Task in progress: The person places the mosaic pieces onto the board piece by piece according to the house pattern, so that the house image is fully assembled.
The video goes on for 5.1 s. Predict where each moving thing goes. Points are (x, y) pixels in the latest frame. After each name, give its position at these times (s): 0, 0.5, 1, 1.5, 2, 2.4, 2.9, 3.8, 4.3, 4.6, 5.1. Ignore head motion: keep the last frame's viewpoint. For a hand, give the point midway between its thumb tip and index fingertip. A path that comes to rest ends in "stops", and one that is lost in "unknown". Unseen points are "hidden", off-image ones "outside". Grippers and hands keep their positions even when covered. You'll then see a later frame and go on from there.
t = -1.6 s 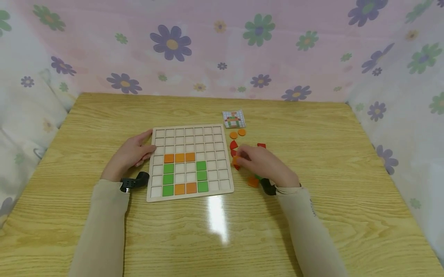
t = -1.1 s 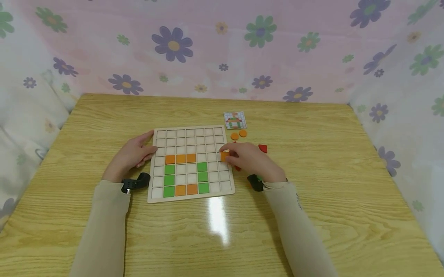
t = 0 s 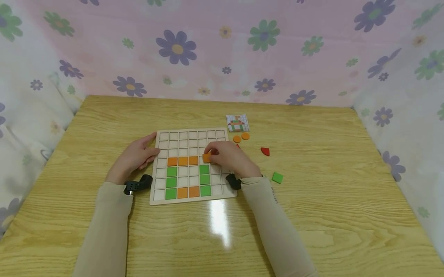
right hand: (210, 156) (208, 157) (207, 158) (207, 160) (214, 155) (230, 150) (241, 154) (245, 160) stops

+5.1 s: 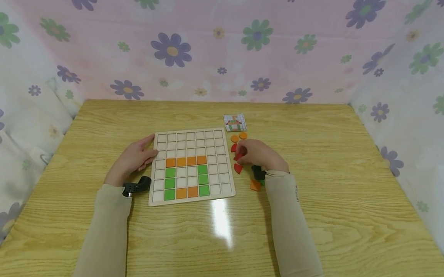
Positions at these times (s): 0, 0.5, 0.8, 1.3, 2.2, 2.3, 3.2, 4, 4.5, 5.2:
red quarter-circle tile: (237, 157) (232, 154) (217, 156) (192, 160) (162, 160) (161, 161) stops
right hand: (242, 160) (233, 156) (219, 158) (196, 161) (164, 159) (163, 160) (163, 162) (160, 162) (173, 163) (206, 161)

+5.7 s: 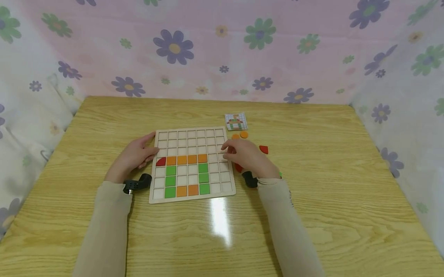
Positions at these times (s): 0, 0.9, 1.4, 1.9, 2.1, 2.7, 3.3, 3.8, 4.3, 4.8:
red quarter-circle tile: (236, 147) (236, 148) (238, 151) (240, 146) (237, 146) (219, 152) (215, 156) stops
right hand: (226, 155) (240, 149) (242, 153) (240, 150) (236, 148) (220, 151) (219, 156) (218, 158) stops

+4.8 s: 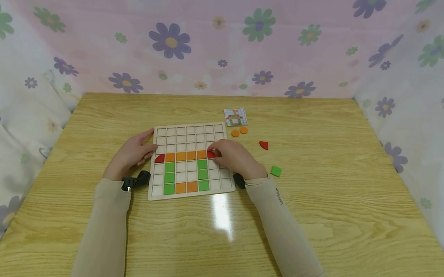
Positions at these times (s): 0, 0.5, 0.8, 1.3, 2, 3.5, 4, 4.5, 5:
green square tile: hidden hidden hidden (263, 177) (263, 177) (263, 165) (253, 158) (223, 147) (197, 149)
right hand: (215, 156) (216, 152) (225, 153) (241, 158) (263, 171) (264, 170) (254, 160) (224, 147) (201, 148)

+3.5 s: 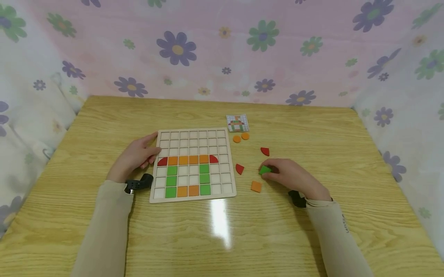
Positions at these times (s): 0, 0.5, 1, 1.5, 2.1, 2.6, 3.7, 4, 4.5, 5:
green square tile: (264, 170) (254, 163) (225, 152) (200, 153) (187, 152) stops
right hand: (265, 175) (256, 165) (227, 152) (204, 152) (191, 151) (190, 152) (200, 153) (208, 157) (225, 163) (250, 171)

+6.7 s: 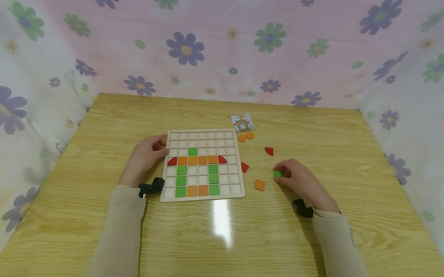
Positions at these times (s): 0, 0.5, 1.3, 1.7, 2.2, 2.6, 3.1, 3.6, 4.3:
green square tile: (278, 175) (278, 174) (271, 171) (253, 161) (227, 152) (211, 151) (203, 150) stops
right hand: (279, 176) (279, 175) (270, 174) (252, 164) (229, 151) (214, 148) (206, 148) stops

